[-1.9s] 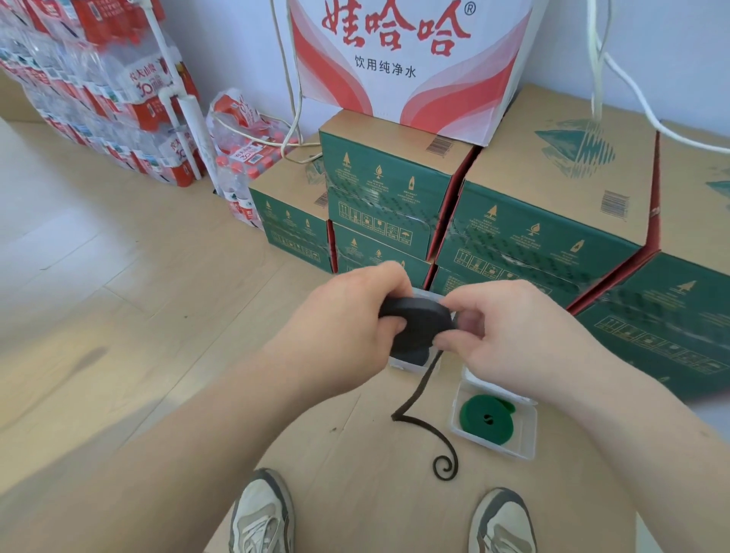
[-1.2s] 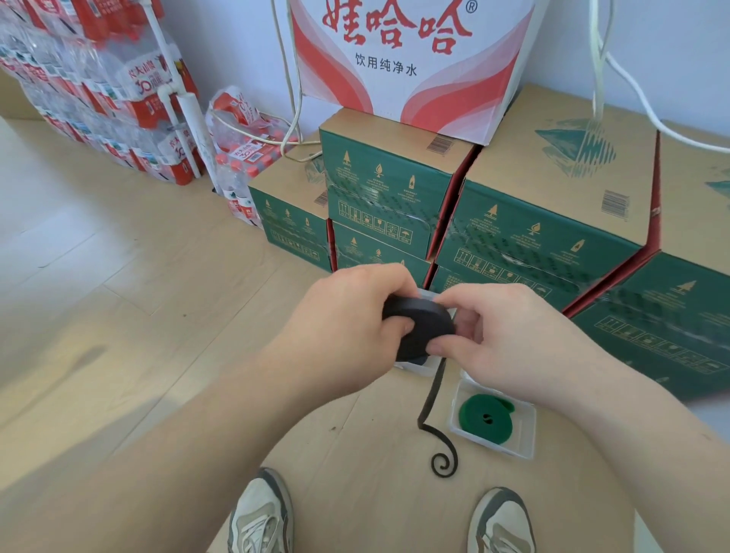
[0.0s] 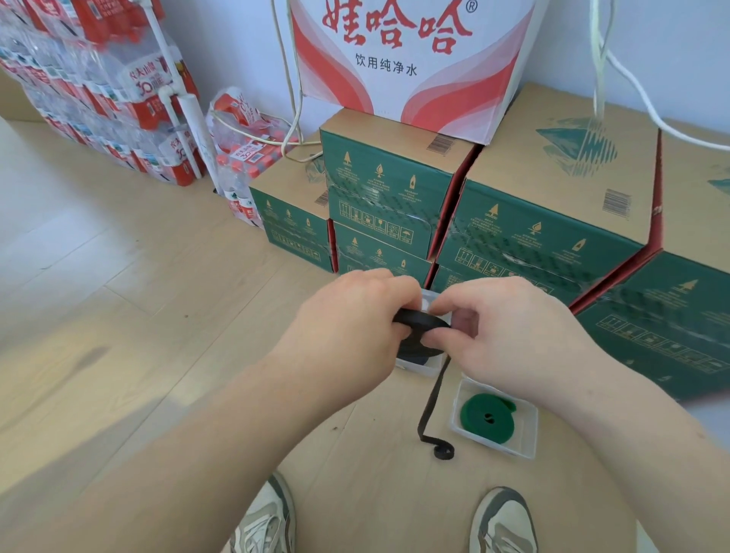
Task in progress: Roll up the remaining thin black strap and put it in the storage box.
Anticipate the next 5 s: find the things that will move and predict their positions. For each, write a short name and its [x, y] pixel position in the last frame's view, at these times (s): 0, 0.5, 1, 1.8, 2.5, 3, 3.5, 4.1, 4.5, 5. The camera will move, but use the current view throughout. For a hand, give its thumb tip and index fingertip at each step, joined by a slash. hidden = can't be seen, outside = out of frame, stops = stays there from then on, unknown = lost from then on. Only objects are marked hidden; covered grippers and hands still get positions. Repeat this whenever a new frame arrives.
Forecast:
thin black strap roll: [419, 334] [419, 327] [407, 303] [411, 323] [411, 315] [429, 324] [415, 308] [416, 322] stops
left hand: [404, 319]/[417, 312] [401, 318]/[413, 286] [383, 302]/[392, 283] [393, 313]/[404, 298] [389, 304]/[400, 292] [415, 325]/[425, 303] [389, 311]/[393, 297] [400, 332]/[416, 297] [389, 336]/[403, 299] [387, 316]/[402, 306]
right hand: [424, 328]/[432, 320] [438, 334]/[459, 337] [436, 304]/[438, 308] [441, 314]/[439, 311] [444, 314]/[447, 310] [446, 319]/[439, 308] [456, 319]/[476, 331] [448, 313]/[454, 321] [451, 313]/[458, 319] [434, 339]/[445, 344]

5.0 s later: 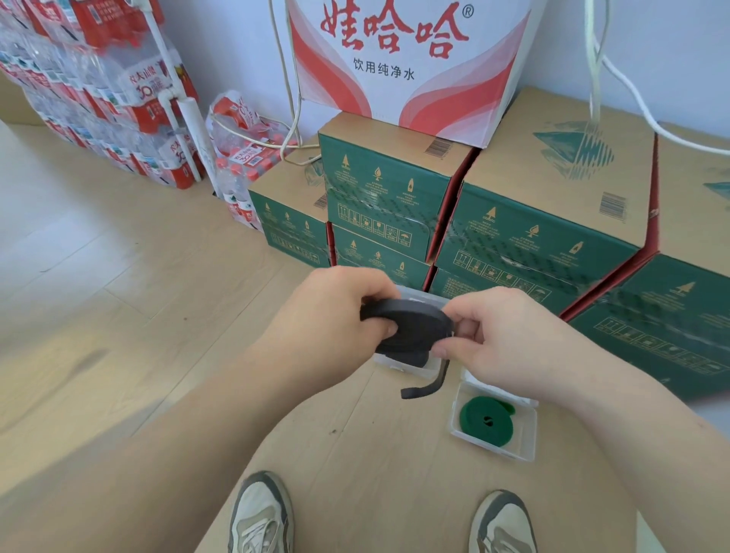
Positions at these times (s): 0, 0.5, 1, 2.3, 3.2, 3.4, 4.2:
thin black strap roll: [409, 326] [417, 331] [409, 318] [413, 321] [411, 318] [406, 314] [417, 288]
left hand: [384, 320]/[399, 310] [394, 321]/[406, 304] [390, 317]/[389, 296] [384, 306]/[388, 298] [380, 298]/[396, 288] [376, 295]/[392, 286] [374, 283]/[387, 273]
right hand: [431, 342]/[442, 347] [438, 330]/[451, 339] [440, 328]/[463, 342] [441, 312]/[442, 305] [449, 304]/[433, 288] [450, 305]/[429, 284] [475, 276]/[467, 244]

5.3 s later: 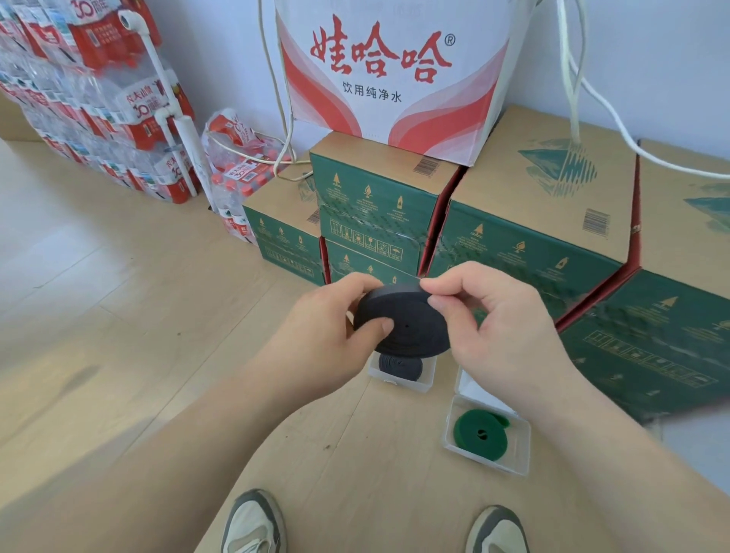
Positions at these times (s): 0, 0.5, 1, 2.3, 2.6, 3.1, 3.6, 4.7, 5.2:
thin black strap roll: [405, 324] [407, 324] [415, 314] [391, 365] [393, 371] [390, 376] [389, 383] stops
left hand: [384, 318]/[386, 298] [383, 319]/[383, 314] [395, 304]/[390, 301] [378, 378]/[384, 361] [379, 388]/[389, 355] [382, 397]/[388, 350] [380, 403]/[383, 366] stops
right hand: [440, 299]/[425, 292] [434, 316]/[438, 309] [437, 290]/[431, 292] [406, 355]/[403, 352] [401, 358]/[396, 355] [401, 365]/[395, 362] [399, 372]/[392, 368] [399, 373]/[391, 372] [383, 382]/[394, 359]

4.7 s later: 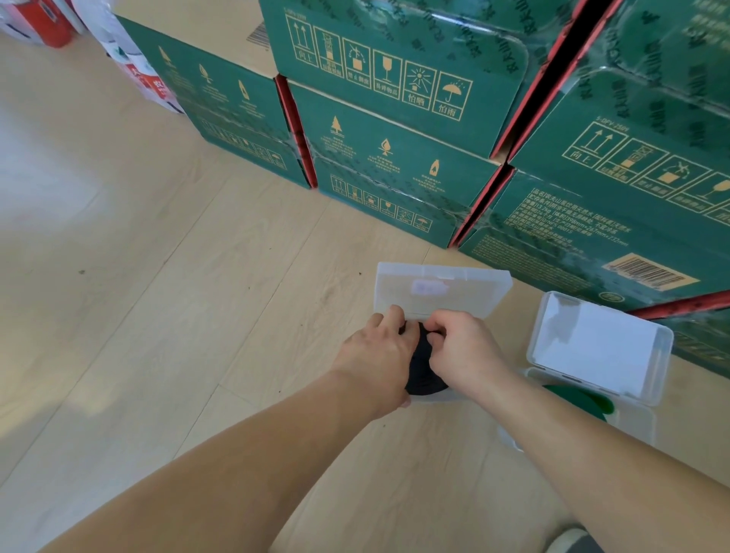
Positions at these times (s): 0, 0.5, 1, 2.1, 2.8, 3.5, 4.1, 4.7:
thin black strap roll: [421, 361] [420, 358] [417, 357] [418, 355] [414, 370] [423, 384] [417, 381] [416, 378]
clear plastic storage box with red-bordered label: [431, 344] [431, 344] [431, 344] [431, 344] [424, 363] [431, 384] [428, 382] [426, 377]
left hand: [406, 394]/[411, 330] [408, 393]/[417, 326] [407, 386]/[415, 321] [400, 397]/[398, 333] [364, 392]/[389, 355] [413, 387]/[407, 332] [397, 375]/[397, 334] [382, 365]/[392, 332]
right hand: [437, 337]/[423, 335] [411, 356]/[427, 312] [429, 393]/[434, 333] [424, 379]/[439, 325] [418, 420]/[428, 352] [423, 400]/[417, 342] [424, 386]/[418, 335] [431, 366]/[414, 322]

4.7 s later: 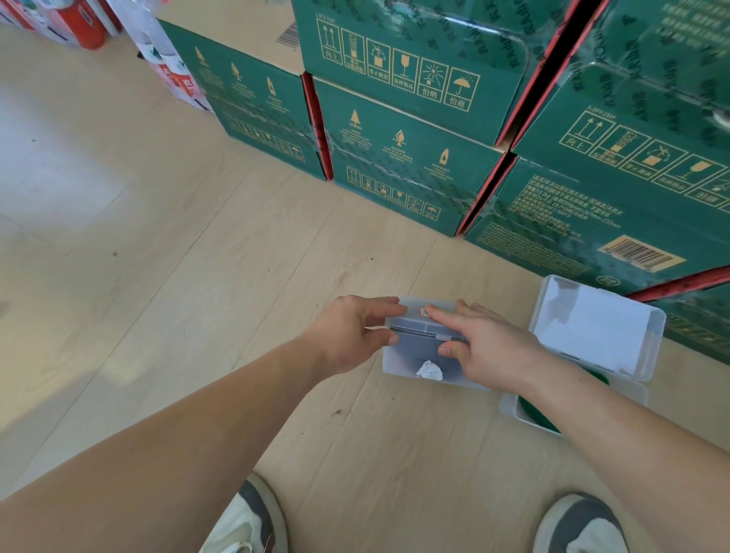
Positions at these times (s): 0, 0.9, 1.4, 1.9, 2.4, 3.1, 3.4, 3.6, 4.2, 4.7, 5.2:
thin black strap roll: [424, 349] [428, 337] [428, 335] [424, 340] [425, 340] [428, 344] [430, 339] [434, 338] [437, 344] [440, 354] [446, 356]
clear plastic storage box with red-bordered label: [433, 347] [436, 338] [438, 336] [437, 341] [437, 342] [440, 339] [443, 338] [444, 337] [444, 339] [446, 345] [447, 346]
left hand: [394, 336]/[403, 307] [392, 314]/[405, 295] [392, 317]/[397, 293] [392, 326]/[396, 311] [393, 327]/[393, 301] [387, 327]/[384, 315] [392, 313]/[395, 302] [394, 312]/[401, 294] [418, 339]/[401, 307] [432, 338]/[414, 309] [429, 348]/[435, 311]
right hand: [438, 338]/[423, 299] [444, 331]/[439, 304] [440, 327]/[428, 301] [434, 338]/[426, 306] [434, 341]/[431, 304] [443, 340]/[457, 309] [491, 342]/[482, 314] [489, 336]/[486, 311] [485, 341]/[487, 318] [481, 355]/[488, 323] [474, 352]/[476, 323]

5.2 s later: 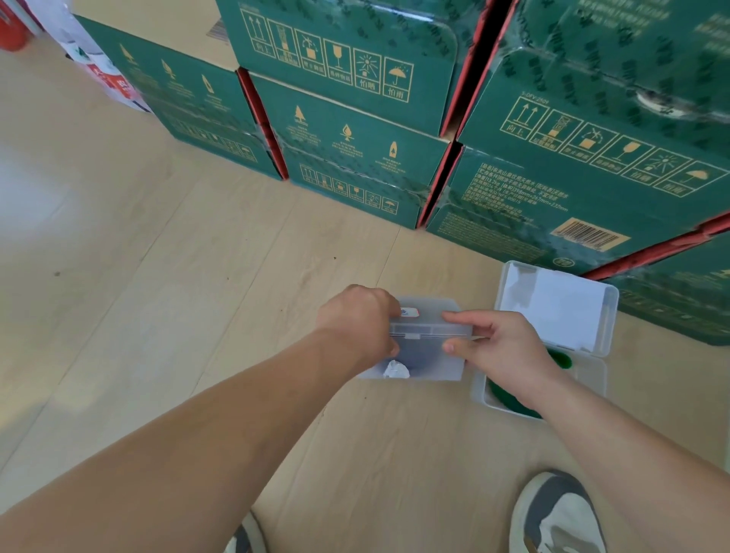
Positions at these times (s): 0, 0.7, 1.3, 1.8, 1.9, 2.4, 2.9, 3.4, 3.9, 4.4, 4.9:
thin black strap roll: [411, 351] [411, 338] [410, 334] [410, 331] [410, 329] [408, 324] [399, 329] [393, 332] [391, 327] [395, 337] [405, 283]
clear plastic storage box with red-bordered label: [413, 341] [414, 333] [413, 331] [413, 329] [413, 327] [412, 323] [401, 330] [400, 331] [398, 326] [406, 335] [415, 285]
left hand: [393, 345]/[398, 306] [392, 327]/[395, 305] [394, 322]/[397, 293] [394, 322]/[393, 294] [395, 320]/[391, 291] [393, 317]/[382, 292] [392, 327]/[370, 309] [350, 325]/[361, 304] [352, 316]/[357, 297] [361, 319]/[364, 304] [345, 316]/[361, 319]
right hand: [439, 345]/[438, 315] [459, 329]/[458, 304] [458, 324]/[456, 302] [455, 324]/[451, 299] [456, 322]/[452, 298] [456, 311]/[449, 289] [395, 377]/[399, 309] [391, 371]/[391, 300] [388, 363]/[390, 295] [406, 327]/[412, 300] [414, 326]/[441, 318]

